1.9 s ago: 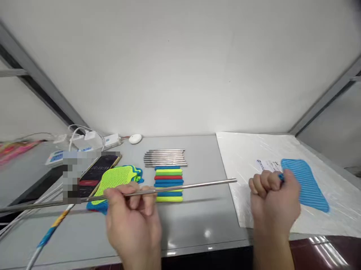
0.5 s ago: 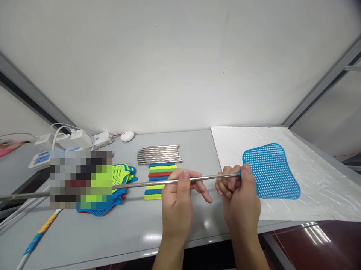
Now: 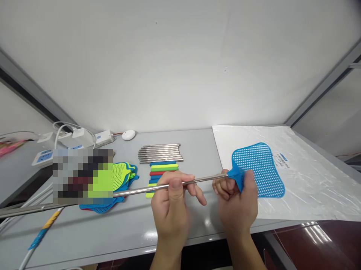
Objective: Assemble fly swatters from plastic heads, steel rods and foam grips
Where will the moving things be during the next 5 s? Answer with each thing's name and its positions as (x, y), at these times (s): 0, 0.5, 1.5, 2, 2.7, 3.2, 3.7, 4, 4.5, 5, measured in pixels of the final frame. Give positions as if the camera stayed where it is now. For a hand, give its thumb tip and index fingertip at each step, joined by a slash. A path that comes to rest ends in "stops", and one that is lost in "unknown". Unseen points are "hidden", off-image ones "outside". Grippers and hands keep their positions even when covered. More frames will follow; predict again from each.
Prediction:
blue plastic swatter head: (258, 170) (271, 178) (274, 159) (286, 185) (260, 167) (252, 175) (248, 169) (255, 169) (268, 176) (245, 171)
steel rod with blue grip: (113, 194) (117, 195) (117, 199) (121, 188) (106, 196) (98, 220) (107, 217) (122, 210) (161, 203) (174, 185)
left hand: (176, 179)/(194, 181) (198, 180)/(214, 184) (189, 174)/(202, 177) (179, 174)/(194, 182) (147, 179)/(163, 186) (168, 183)/(188, 186) (129, 187)/(145, 205) (145, 179)/(153, 194) (132, 186)/(145, 207) (124, 177)/(127, 192)
right hand: (248, 167)/(232, 189) (237, 170)/(227, 195) (241, 166)/(233, 190) (251, 163)/(241, 179) (259, 165)/(230, 154) (241, 174)/(217, 160) (233, 169)/(212, 160) (244, 166)/(227, 158) (251, 177)/(231, 166) (231, 167)/(216, 160)

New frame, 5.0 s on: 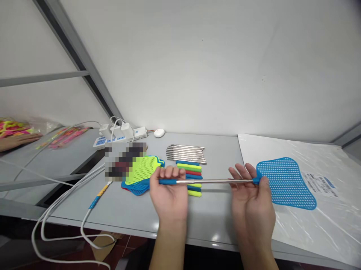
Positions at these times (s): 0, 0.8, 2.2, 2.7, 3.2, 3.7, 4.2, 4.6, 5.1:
blue plastic swatter head: (285, 183) (305, 180) (229, 148) stops
steel rod with blue grip: (206, 181) (231, 187) (240, 175) (235, 178) stops
lime green foam grip: (187, 192) (187, 192) (187, 192) (187, 192) (185, 200) (191, 200) (187, 187) (182, 209) (192, 199)
telescopic steel rod: hidden hidden hidden hidden hidden (186, 147) (281, 144) (246, 187) (264, 212)
left hand: (163, 166)/(164, 179) (207, 174)/(208, 183) (191, 188)/(197, 193) (183, 189)/(187, 192) (193, 199)/(191, 198) (195, 201)/(198, 199) (185, 181)/(192, 188) (165, 188)/(180, 192) (187, 190)/(186, 197)
right hand: (264, 177)/(246, 167) (272, 177)/(252, 168) (235, 167)/(237, 167) (228, 166)/(234, 162) (190, 144)/(192, 146) (191, 143)/(192, 145) (264, 146)/(259, 158) (240, 178)/(225, 188) (264, 191)/(237, 205)

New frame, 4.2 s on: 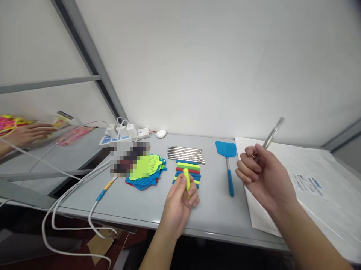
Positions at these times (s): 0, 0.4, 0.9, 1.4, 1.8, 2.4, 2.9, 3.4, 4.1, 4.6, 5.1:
lime green foam grip: (187, 178) (181, 197) (189, 189) (205, 201) (200, 197) (195, 188) (202, 199) (160, 209) (150, 207) (158, 209) (208, 203)
telescopic steel rod: (266, 144) (238, 182) (252, 202) (247, 199) (229, 190) (213, 195) (210, 197) (154, 181) (138, 186) (151, 181) (203, 176)
lime green plastic swatter head: (146, 167) (146, 167) (146, 167) (146, 167) (146, 167) (146, 167) (146, 167) (146, 167) (145, 170) (179, 153) (227, 176)
left hand: (185, 175)/(191, 182) (168, 181)/(180, 185) (187, 183)/(185, 190) (207, 197)/(203, 199) (202, 192)/(198, 190) (187, 174)/(196, 170) (207, 200)/(208, 202) (156, 184)/(165, 187) (143, 187)/(149, 192) (156, 184)/(161, 192) (205, 179)/(211, 180)
right hand: (252, 145)/(249, 156) (233, 174)/(220, 183) (253, 185)/(230, 197) (233, 181)/(222, 198) (238, 181)/(233, 185) (219, 196)/(213, 198) (220, 194)/(211, 192) (179, 194)/(194, 161) (155, 179)/(150, 170) (194, 164)/(186, 161) (230, 200)/(231, 173)

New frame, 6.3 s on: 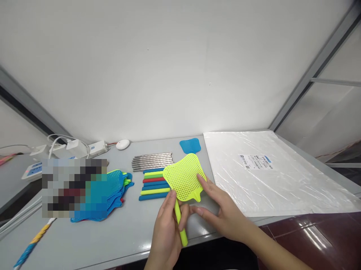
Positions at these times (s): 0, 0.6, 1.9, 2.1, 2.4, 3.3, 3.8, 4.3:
lime green foam grip: (180, 222) (183, 224) hidden hidden (140, 207) (124, 193) (116, 200) (126, 185)
telescopic steel rod: hidden (175, 194) (180, 196) (180, 193) (181, 189) (169, 179) (165, 179) (162, 174)
lime green plastic swatter head: (185, 178) (195, 174) (215, 182) (218, 179) (218, 178) (201, 169) (195, 164) (188, 165)
left hand: (177, 191)/(188, 187) (190, 194)/(189, 197) (184, 204)/(184, 187) (178, 204)/(181, 186) (173, 197)/(184, 183) (159, 185)/(171, 179) (161, 185)/(168, 182) (159, 177)/(165, 173)
right hand: (199, 212)/(198, 177) (200, 243)/(201, 180) (221, 185)/(228, 163) (224, 183)/(232, 163) (224, 181)/(232, 161) (207, 173)/(214, 149) (201, 168)/(208, 143) (192, 173)/(199, 147)

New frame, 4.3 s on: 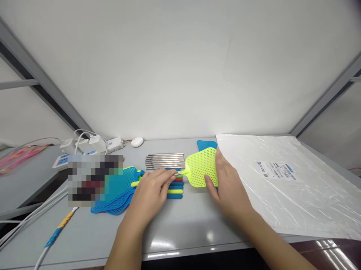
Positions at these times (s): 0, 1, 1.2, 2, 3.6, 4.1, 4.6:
lime green foam grip: (141, 182) (139, 187) (142, 187) (128, 195) hidden hidden (146, 198)
telescopic steel rod: (175, 175) (184, 179) (188, 183) (188, 182) (216, 173) (223, 178) (214, 184)
lime green plastic swatter head: (203, 168) (240, 171) (246, 181) (268, 168) hidden hidden (268, 168)
left hand: (173, 177)/(178, 173) (176, 184)/(176, 186) (184, 187)/(181, 186) (175, 188)/(169, 195) (150, 188)/(145, 156) (164, 201)/(177, 174) (137, 182)/(155, 189)
right hand: (207, 176)/(216, 150) (223, 174)/(212, 176) (204, 180)/(200, 184) (192, 183)/(196, 188) unknown

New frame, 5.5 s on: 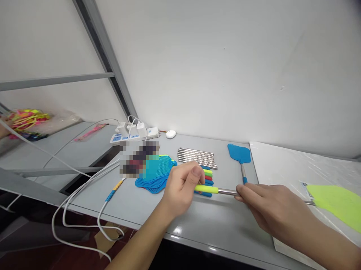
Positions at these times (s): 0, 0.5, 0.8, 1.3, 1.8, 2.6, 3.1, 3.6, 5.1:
lime green foam grip: (202, 188) (176, 175) (175, 178) (165, 178) (171, 181) (175, 186) (169, 191) (162, 195) (173, 191)
telescopic steel rod: (240, 194) (226, 182) (221, 184) (245, 184) (257, 184) (249, 194) (264, 204) (271, 210) (286, 194)
lime green plastic swatter head: (338, 205) (331, 198) (307, 196) (329, 184) outside outside outside outside hidden
left hand: (198, 168)/(205, 185) (220, 179)/(212, 184) (215, 184)/(212, 192) (206, 181)/(204, 189) (212, 183)/(217, 185) (220, 192)/(216, 198) (208, 198)/(210, 202) (209, 202)/(206, 205) (221, 201)/(219, 188)
right hand: (253, 197)/(246, 203) (235, 184)/(238, 194) (231, 187)/(232, 193) (270, 188)/(272, 194) unknown

